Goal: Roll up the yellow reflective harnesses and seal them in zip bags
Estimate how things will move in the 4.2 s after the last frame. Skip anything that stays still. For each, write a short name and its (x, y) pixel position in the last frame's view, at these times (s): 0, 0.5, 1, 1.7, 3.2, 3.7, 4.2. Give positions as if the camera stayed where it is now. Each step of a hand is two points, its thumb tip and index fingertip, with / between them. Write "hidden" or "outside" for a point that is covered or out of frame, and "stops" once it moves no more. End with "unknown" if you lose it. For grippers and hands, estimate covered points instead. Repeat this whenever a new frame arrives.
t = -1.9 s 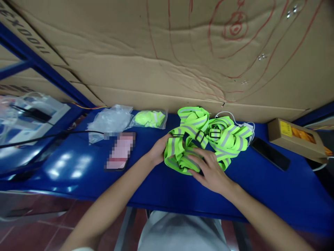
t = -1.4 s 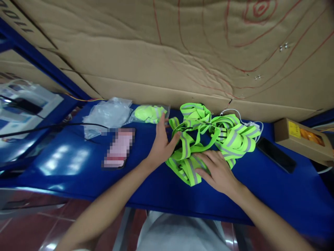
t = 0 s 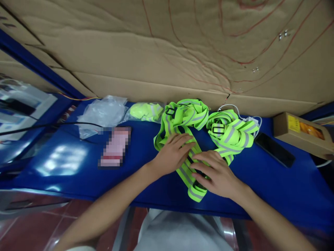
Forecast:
yellow reflective harness with black buckle: (183, 155) (181, 146) (179, 141) (181, 145) (205, 206) (206, 188) (207, 172)
left hand: (187, 152)/(197, 145) (186, 143)/(189, 138) (203, 174)/(197, 167) (202, 179)/(203, 165) (93, 200)/(100, 198) unknown
right hand: (196, 174)/(194, 172) (205, 174)/(198, 172) (204, 169)/(198, 163) (216, 160)/(199, 145) unknown

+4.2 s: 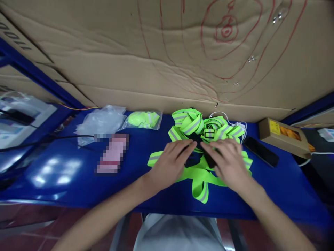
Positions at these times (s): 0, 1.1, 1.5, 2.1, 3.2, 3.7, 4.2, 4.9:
yellow reflective harness with black buckle: (198, 173) (208, 166) (200, 167) (199, 166) (196, 173) (195, 168) (194, 181) (170, 150)
left hand: (181, 159)/(198, 146) (188, 164)/(199, 145) (187, 195)/(196, 146) (188, 171)/(193, 147) (171, 191)/(192, 155) (180, 171)/(180, 179) (164, 223)/(188, 211) (159, 128)/(160, 132)
right hand: (209, 157)/(203, 147) (196, 159)/(189, 148) (201, 166)/(189, 155) (195, 169)/(190, 153) (202, 165)/(198, 165) unknown

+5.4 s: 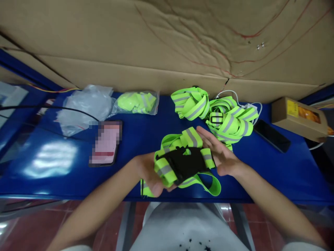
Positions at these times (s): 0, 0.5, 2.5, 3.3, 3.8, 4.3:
yellow reflective harness with black buckle: (183, 162) (186, 167) (192, 158) (192, 163) (210, 149) (193, 145)
right hand: (218, 171)/(199, 127) (209, 201)/(190, 161) outside/(275, 66) (193, 142)/(190, 130) (252, 110)/(241, 72) (214, 145)/(192, 130)

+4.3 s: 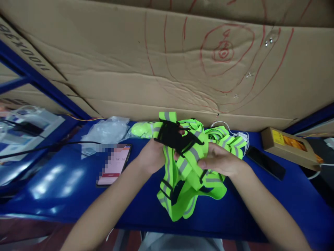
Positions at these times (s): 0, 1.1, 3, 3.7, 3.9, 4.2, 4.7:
yellow reflective harness with black buckle: (187, 166) (183, 181) (177, 184) (182, 180) (181, 178) (182, 179) (179, 183)
right hand: (201, 166)/(187, 155) (184, 153)/(186, 156) (180, 164)/(178, 146) (191, 144)/(186, 145) (196, 142)/(191, 148) (193, 144)/(190, 152) (192, 147)/(187, 151)

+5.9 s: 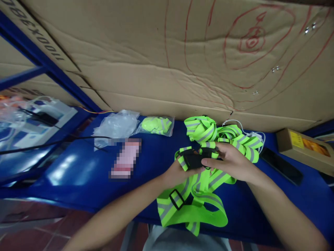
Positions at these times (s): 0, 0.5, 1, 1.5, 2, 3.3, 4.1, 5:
left hand: (207, 172)/(203, 155) (205, 181)/(212, 172) (196, 152)/(205, 158) (197, 153)/(203, 154) (209, 171)/(211, 174) (193, 147)/(173, 123) (201, 164)/(201, 144) (194, 159)/(192, 148)
right hand: (202, 164)/(199, 156) (211, 164)/(196, 155) (216, 165)/(190, 153) (202, 175)/(195, 141) (204, 146)/(202, 140) (194, 153)/(193, 154) (201, 158)/(199, 161) (201, 152)/(202, 138)

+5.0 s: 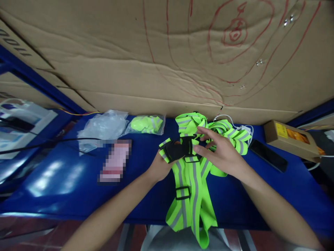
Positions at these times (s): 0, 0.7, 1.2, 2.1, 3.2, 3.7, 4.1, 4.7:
yellow reflective harness with black buckle: (190, 183) (188, 186) (175, 182) (186, 178) (187, 178) (206, 175) (236, 198) (207, 159)
left hand: (185, 157)/(184, 145) (189, 163)/(202, 161) (183, 148)/(192, 149) (184, 152)/(190, 148) (199, 177)/(207, 171) unknown
right hand: (191, 149)/(193, 135) (191, 152)/(186, 141) (199, 166)/(181, 148) (183, 154)/(187, 145) (193, 157)/(187, 151) (220, 163)/(211, 148) unknown

